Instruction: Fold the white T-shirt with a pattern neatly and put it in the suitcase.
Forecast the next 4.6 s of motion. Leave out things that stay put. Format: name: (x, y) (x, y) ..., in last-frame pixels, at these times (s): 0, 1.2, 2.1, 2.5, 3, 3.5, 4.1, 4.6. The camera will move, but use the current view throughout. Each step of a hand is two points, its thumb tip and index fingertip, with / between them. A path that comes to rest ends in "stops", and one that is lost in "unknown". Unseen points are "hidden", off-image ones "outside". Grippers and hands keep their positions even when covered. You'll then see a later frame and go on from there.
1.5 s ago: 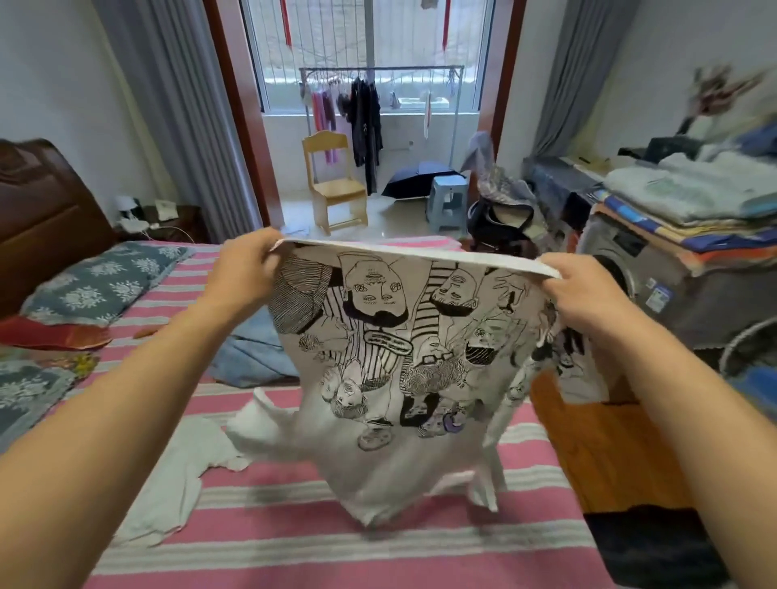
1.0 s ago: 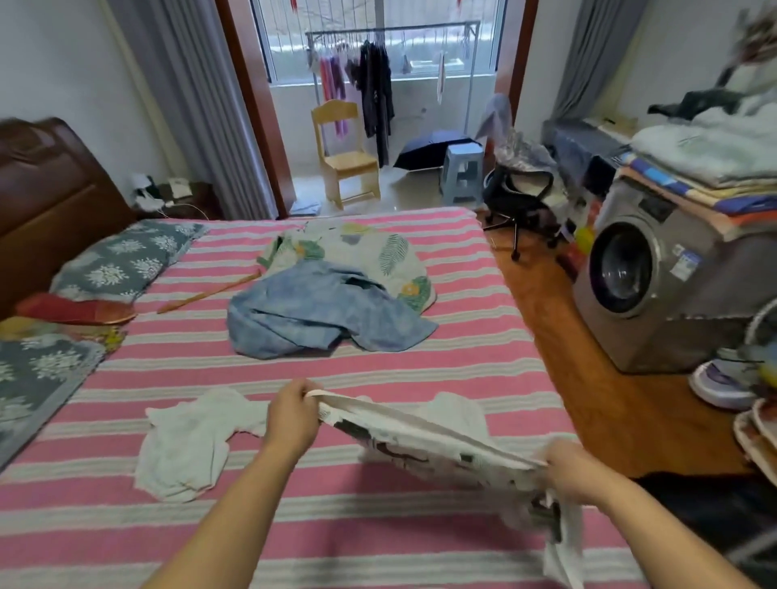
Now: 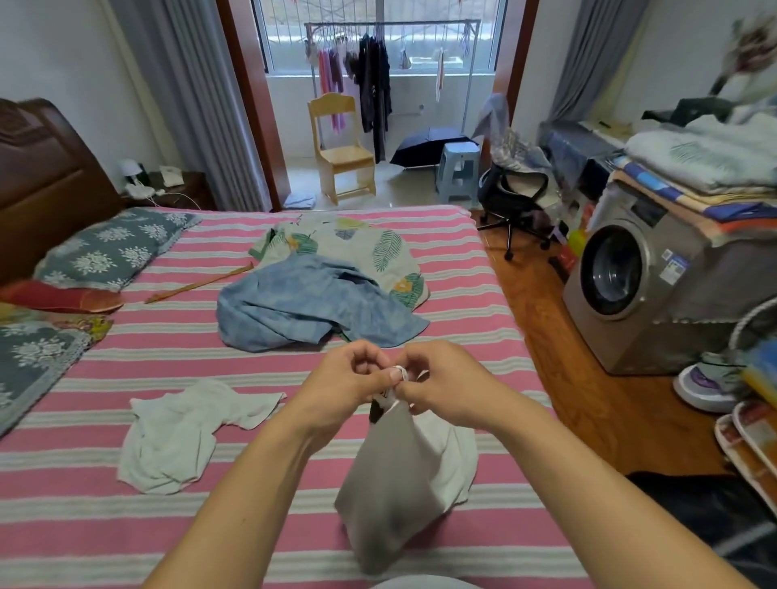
white T-shirt with cartoon faces print: (398, 480) (400, 324) (411, 471) (410, 480) (405, 502) (412, 248) (402, 378) (403, 441)
left hand: (407, 375)/(392, 369) (223, 328)/(225, 324) (255, 511)/(267, 499) (239, 558)/(255, 542) (274, 536)/(278, 563) (232, 171)/(247, 158) (254, 449)/(262, 435) (289, 568)/(290, 568)
right hand: (396, 385)/(389, 381) (584, 205)/(585, 196) (579, 530)/(586, 521) (596, 579)/(583, 553) (556, 587)/outside (598, 156)/(588, 161) (556, 424)/(553, 419) (526, 557)/(538, 557)

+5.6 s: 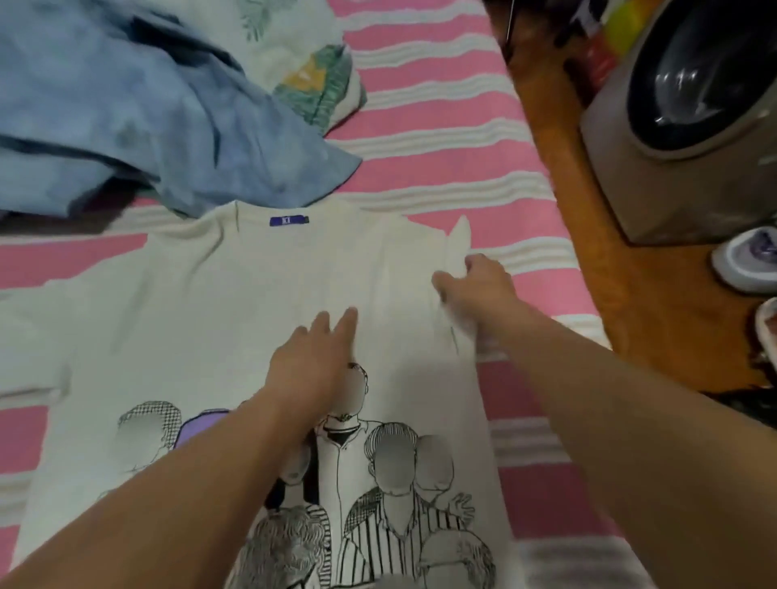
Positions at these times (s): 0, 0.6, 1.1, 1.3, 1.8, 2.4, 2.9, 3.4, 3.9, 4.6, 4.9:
white T-shirt with cartoon faces print: (267, 407) (308, 370) (342, 354) (336, 360) (266, 404) (284, 512) (190, 518) (185, 487) (211, 460) (197, 454) (222, 411)
left hand: (330, 369)/(347, 319) (351, 353)/(357, 316) (424, 269)/(420, 235) (428, 270)/(424, 234) (320, 308)/(339, 322) (343, 262)/(344, 255) (219, 298)/(221, 290) (128, 379)/(144, 381) outside (135, 353)/(122, 347) (170, 282)/(149, 288)
right hand: (436, 277)/(458, 274) (520, 287)/(551, 288) (580, 301)/(571, 317) (578, 284)/(564, 286) (466, 335)/(462, 344) outside outside outside outside (300, 336)/(299, 315) (315, 300)/(318, 264)

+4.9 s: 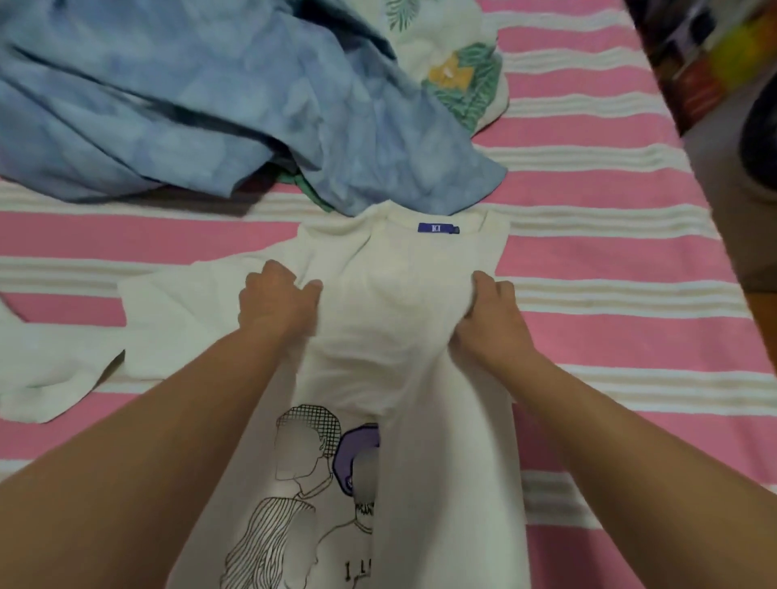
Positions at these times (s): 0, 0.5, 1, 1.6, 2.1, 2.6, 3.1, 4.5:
white T-shirt with cartoon faces print: (364, 425) (361, 420) (364, 424) (361, 414) (360, 412) (359, 421) (360, 447) (394, 392)
left hand: (318, 279)/(289, 281) (282, 277)/(276, 293) (348, 301)/(317, 285) (297, 301)/(290, 313) (290, 314)/(290, 321) (284, 316)/(283, 308) (285, 319)/(281, 314) (423, 244)/(412, 241)
right hand: (470, 319)/(471, 280) (467, 315)/(491, 254) (466, 315)/(489, 254) (467, 290)/(480, 219) (489, 232)/(480, 231) (317, 433)/(313, 394) (304, 462)/(315, 408) (521, 301)/(508, 276)

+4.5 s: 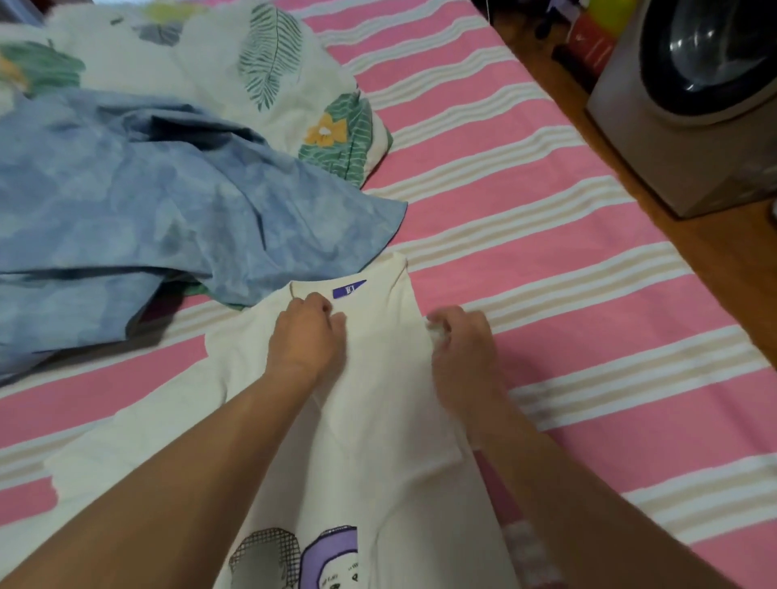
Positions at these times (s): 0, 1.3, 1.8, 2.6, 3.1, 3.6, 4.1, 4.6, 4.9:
white T-shirt with cartoon faces print: (346, 486) (305, 535) outside outside outside outside (410, 574) outside outside
left hand: (337, 313)/(329, 312) (42, 511)/(47, 520) outside/(64, 519) outside outside outside outside outside outside
right hand: (446, 342)/(426, 320) (300, 372)/(314, 324) (81, 431)/(101, 440) (293, 315)/(298, 315) (471, 392)/(473, 390) (514, 368)/(508, 367) outside outside outside

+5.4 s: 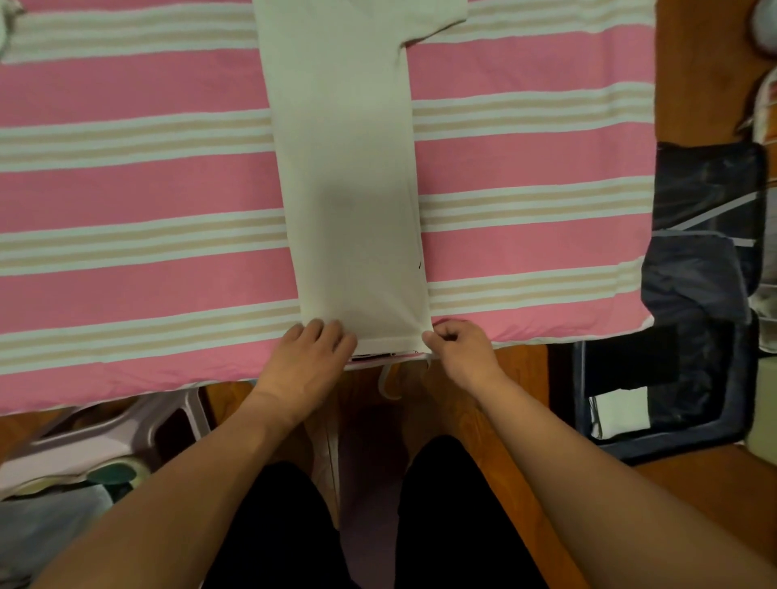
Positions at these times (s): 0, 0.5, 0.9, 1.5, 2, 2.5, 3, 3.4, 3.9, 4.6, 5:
white T-shirt with cartoon faces print: (348, 140) (349, 139) (350, 146) (348, 126) (337, 49) (337, 21) (335, 35) (338, 42) outside (335, 47) (334, 56)
left hand: (320, 378)/(337, 346) (299, 387)/(328, 352) (300, 397)/(330, 364) (329, 75)/(320, 62) outside outside outside outside outside outside outside
right hand: (424, 331)/(424, 348) (428, 326)/(427, 346) (429, 330)/(429, 335) outside/(477, 3) outside outside outside outside outside outside outside

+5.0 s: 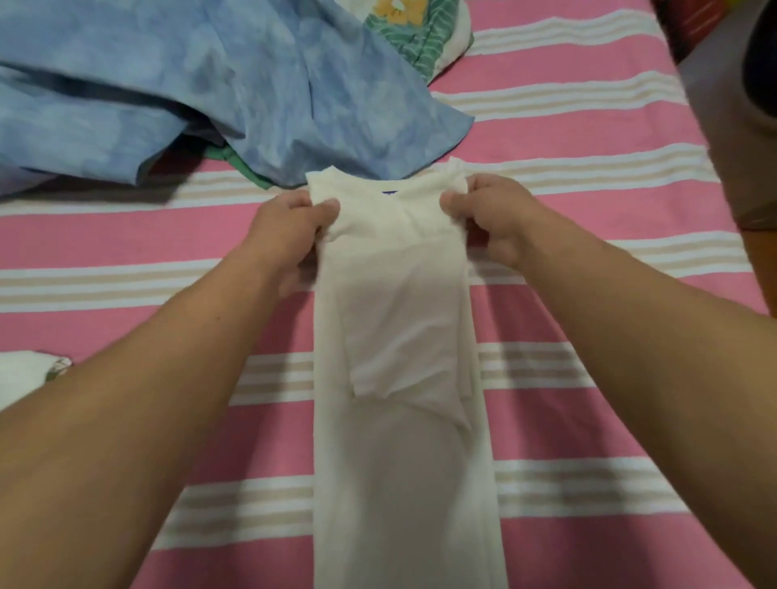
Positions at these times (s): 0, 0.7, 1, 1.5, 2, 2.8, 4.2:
white T-shirt with cartoon faces print: (398, 407) (412, 540) (410, 526) (406, 540) outside outside outside
left hand: (343, 208)/(337, 213) (390, 395)/(390, 343) (406, 376)/(401, 322) outside outside outside outside
right hand: (438, 205)/(445, 197) (471, 377)/(460, 329) (416, 372)/(416, 316) outside outside outside (504, 578)/(509, 525)

